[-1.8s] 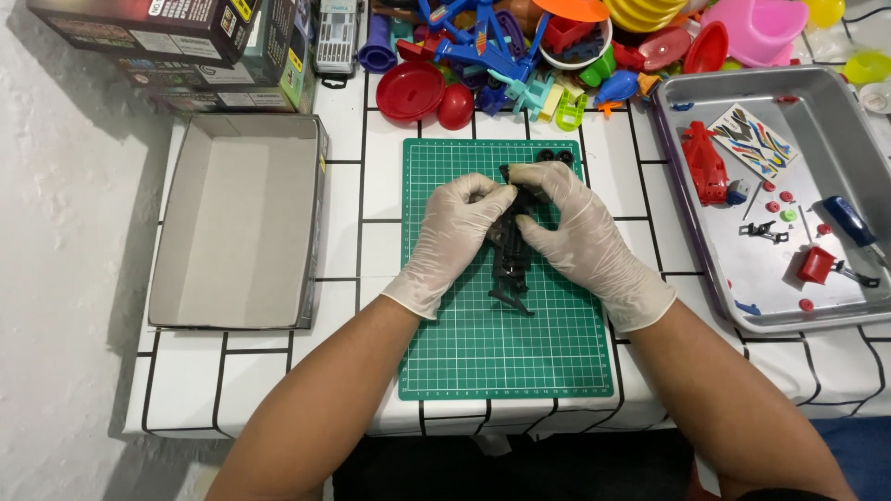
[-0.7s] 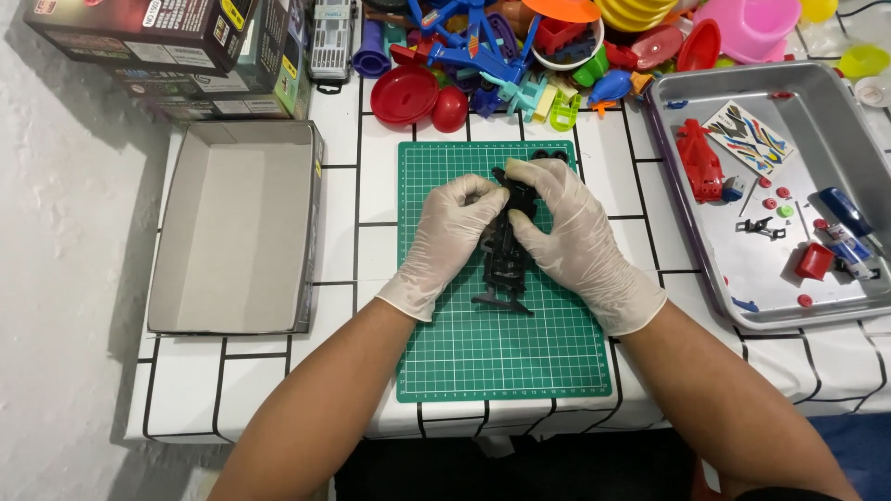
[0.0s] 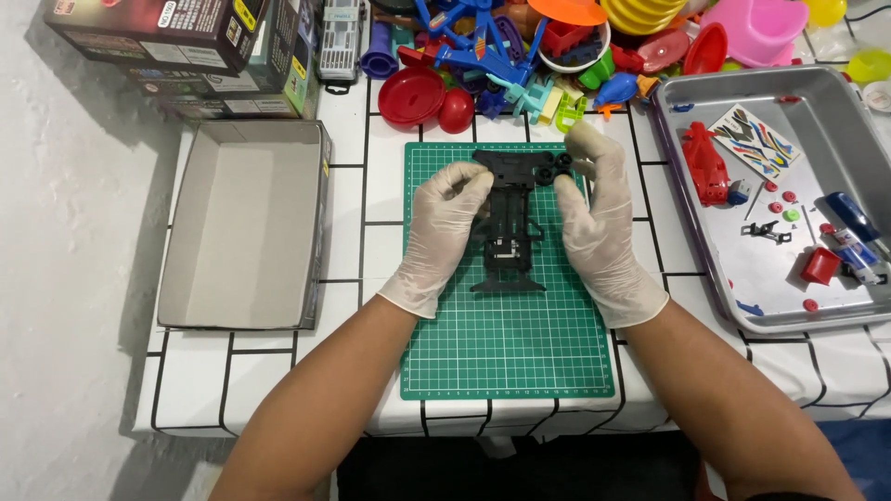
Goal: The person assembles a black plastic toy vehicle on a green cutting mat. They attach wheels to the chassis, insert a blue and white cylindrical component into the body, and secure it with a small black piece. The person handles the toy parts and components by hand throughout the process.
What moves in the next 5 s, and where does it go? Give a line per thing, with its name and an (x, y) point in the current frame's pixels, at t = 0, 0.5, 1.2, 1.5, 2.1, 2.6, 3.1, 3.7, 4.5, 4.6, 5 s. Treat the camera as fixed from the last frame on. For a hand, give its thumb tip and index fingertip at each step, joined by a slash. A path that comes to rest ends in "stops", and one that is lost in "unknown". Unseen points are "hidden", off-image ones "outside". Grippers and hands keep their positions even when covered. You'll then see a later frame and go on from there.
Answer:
black toy car chassis: (508, 223) (514, 228) (506, 220) (511, 221) (535, 228) (546, 232) (530, 215) (511, 220) stops
left hand: (492, 175)/(493, 179) (501, 182)/(502, 183) (497, 175)/(495, 188) (508, 178)/(504, 191) (520, 192)/(522, 189) (532, 207)/(528, 188) (511, 182)/(514, 179) (502, 176)/(503, 182) stops
right hand: (562, 174)/(572, 129) (532, 183)/(521, 196) (543, 176)/(524, 188) (535, 185)/(533, 180) (548, 182)/(530, 176) (547, 190)/(527, 183) (544, 175)/(537, 165) (537, 177)/(532, 173) (531, 174)/(514, 178) (533, 177)/(513, 180) (531, 178)/(508, 171)

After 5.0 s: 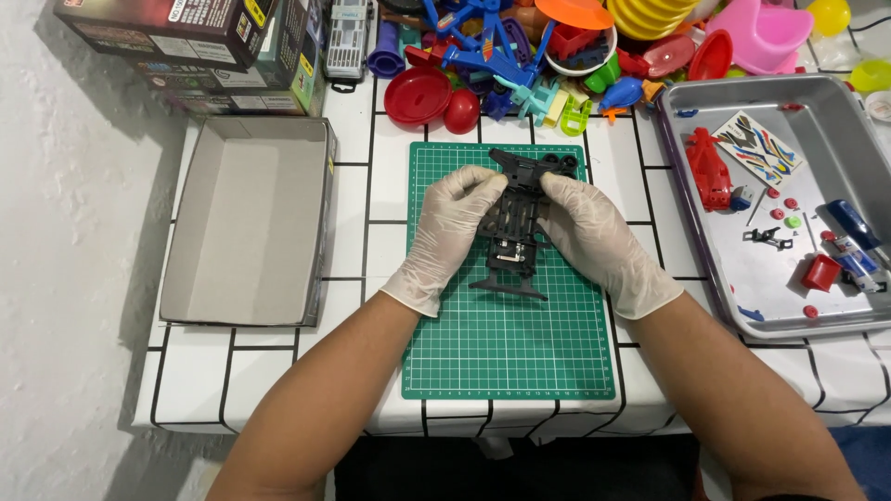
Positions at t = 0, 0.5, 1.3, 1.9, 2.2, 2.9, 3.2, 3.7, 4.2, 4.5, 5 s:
left hand: (513, 177)/(510, 188) (514, 184)/(508, 190) (518, 188)/(512, 192) (519, 190)/(511, 193) (515, 186)/(509, 190) (521, 189)/(514, 194) stops
right hand: (536, 180)/(514, 173) (532, 207)/(518, 170) (525, 203)/(512, 176) (533, 197)/(519, 169) (535, 197)/(519, 162) (517, 207)/(528, 161) (523, 207)/(528, 167) stops

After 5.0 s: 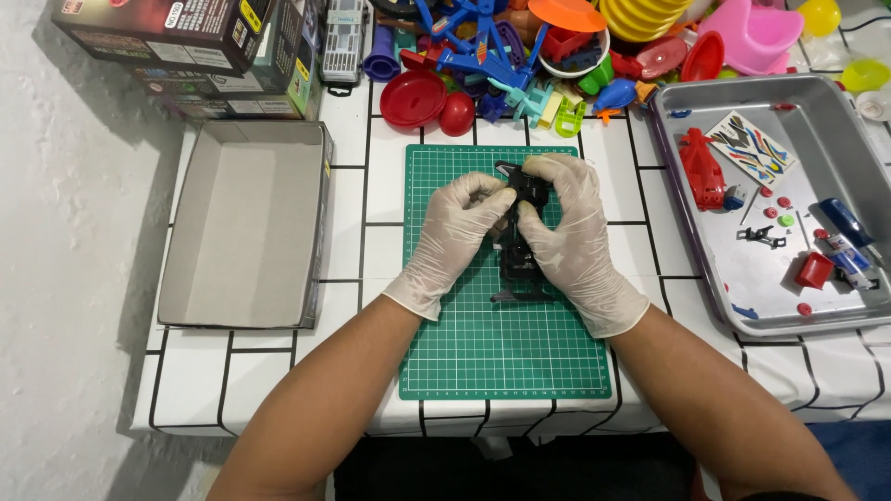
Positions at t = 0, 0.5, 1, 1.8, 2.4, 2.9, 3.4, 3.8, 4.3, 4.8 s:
black toy car chassis: (517, 234) (515, 234) (515, 234) (503, 216) (504, 214) (504, 218) (510, 224) (512, 225) (517, 221) (488, 197)
left hand: (518, 194)/(510, 197) (519, 195)/(511, 198) (514, 191)/(509, 197) (488, 172)/(487, 179) (487, 173)/(486, 179) (489, 173)/(487, 176) (496, 186)/(500, 184) (495, 187)/(499, 188) (510, 195)/(516, 182) (473, 170)/(474, 167)
right hand: (523, 205)/(525, 169) (523, 207)/(524, 169) (518, 204)/(525, 166) (539, 190)/(530, 174) (578, 171)/(566, 165) (559, 178)/(536, 173) (542, 181)/(500, 170) (544, 180)/(504, 170) (544, 183)/(542, 190) (523, 221)/(521, 178)

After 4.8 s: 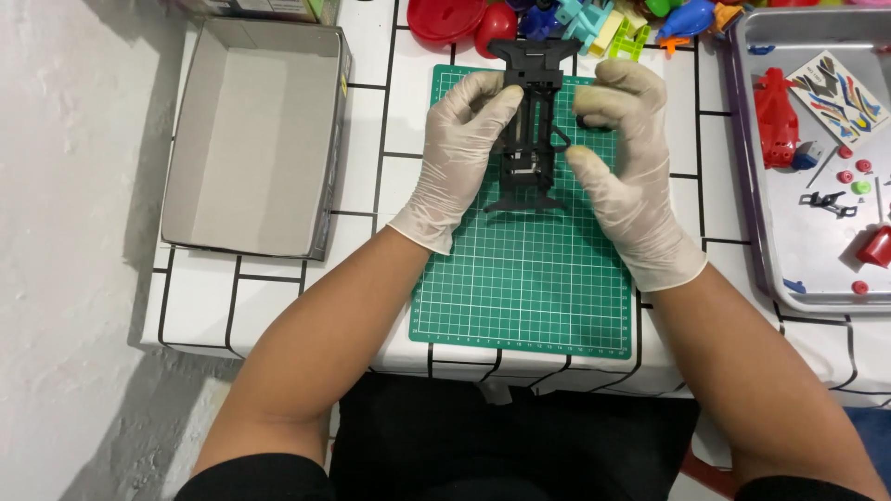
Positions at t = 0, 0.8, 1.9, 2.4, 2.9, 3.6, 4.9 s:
black toy car chassis: (529, 128) (524, 126) (526, 126) (528, 128) (547, 140) (549, 148) (527, 162)
small blue and silver motor: (806, 156) (806, 156) (806, 156) (806, 156) (806, 156) (802, 158) outside
left hand: (516, 93)/(516, 91) (514, 91)/(516, 83) (516, 94)/(518, 86) (518, 94)/(517, 87) (544, 100)/(544, 96) (535, 104)/(539, 105) (525, 119)/(518, 123)
right hand: (571, 155)/(573, 105) (540, 172)/(532, 141) (531, 174)/(519, 144) (554, 163)/(554, 108) (628, 95)/(616, 131) (824, 164)/(806, 153) outside

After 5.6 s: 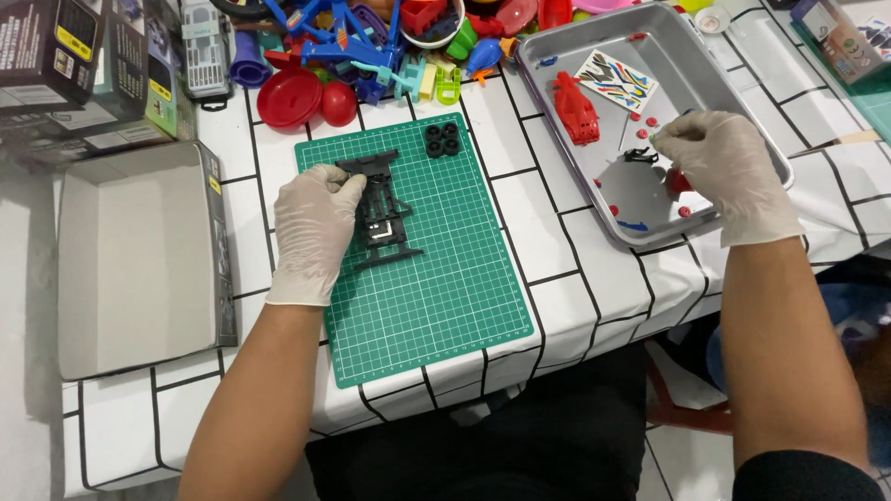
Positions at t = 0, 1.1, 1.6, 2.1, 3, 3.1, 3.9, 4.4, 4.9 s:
black toy car chassis: (376, 210) (365, 193) stops
small blue and silver motor: hidden (611, 183) (611, 183) (611, 183) (607, 146) (550, 139) (431, 163) (372, 152) (365, 152)
left hand: (362, 178)/(348, 180) (338, 147)/(328, 123) (331, 146)/(325, 122) (331, 145)/(326, 122) (437, 193)/(432, 171) (436, 192)/(430, 163) (421, 167)/(416, 136) (375, 157)/(366, 127) (371, 160)/(361, 138)
right hand: (655, 143)/(655, 143) (712, 164)/(706, 133) (682, 168)/(684, 186) (628, 169)/(623, 167) (601, 155)/(608, 141) (545, 151)/(551, 131) (434, 158)/(439, 158) (429, 199)/(424, 187) (437, 222)/(423, 205)

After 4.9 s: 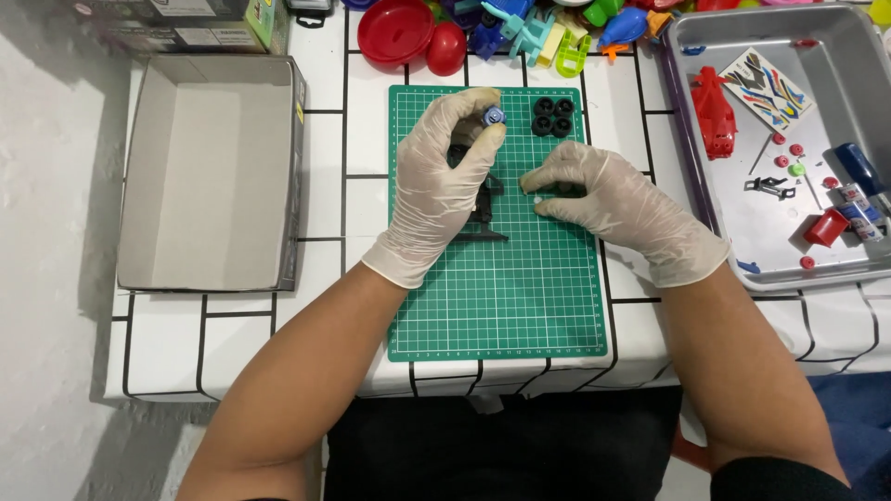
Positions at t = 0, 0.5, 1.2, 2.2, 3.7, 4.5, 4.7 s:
small blue and silver motor: (491, 117) (519, 127) (548, 148) (539, 179) (542, 189) (534, 193) (533, 195)
left hand: (499, 128)/(496, 99) (521, 146)/(524, 103) (552, 168)/(555, 125) (544, 199)/(533, 174) (543, 201)/(536, 179) (539, 207)/(528, 191) (542, 207)/(528, 192)
right hand: (534, 210)/(521, 187) (576, 145)/(554, 129) (553, 161)/(554, 135) (545, 178)/(536, 170) (542, 178)/(544, 186) (527, 184)/(539, 188) (527, 185)/(539, 190)

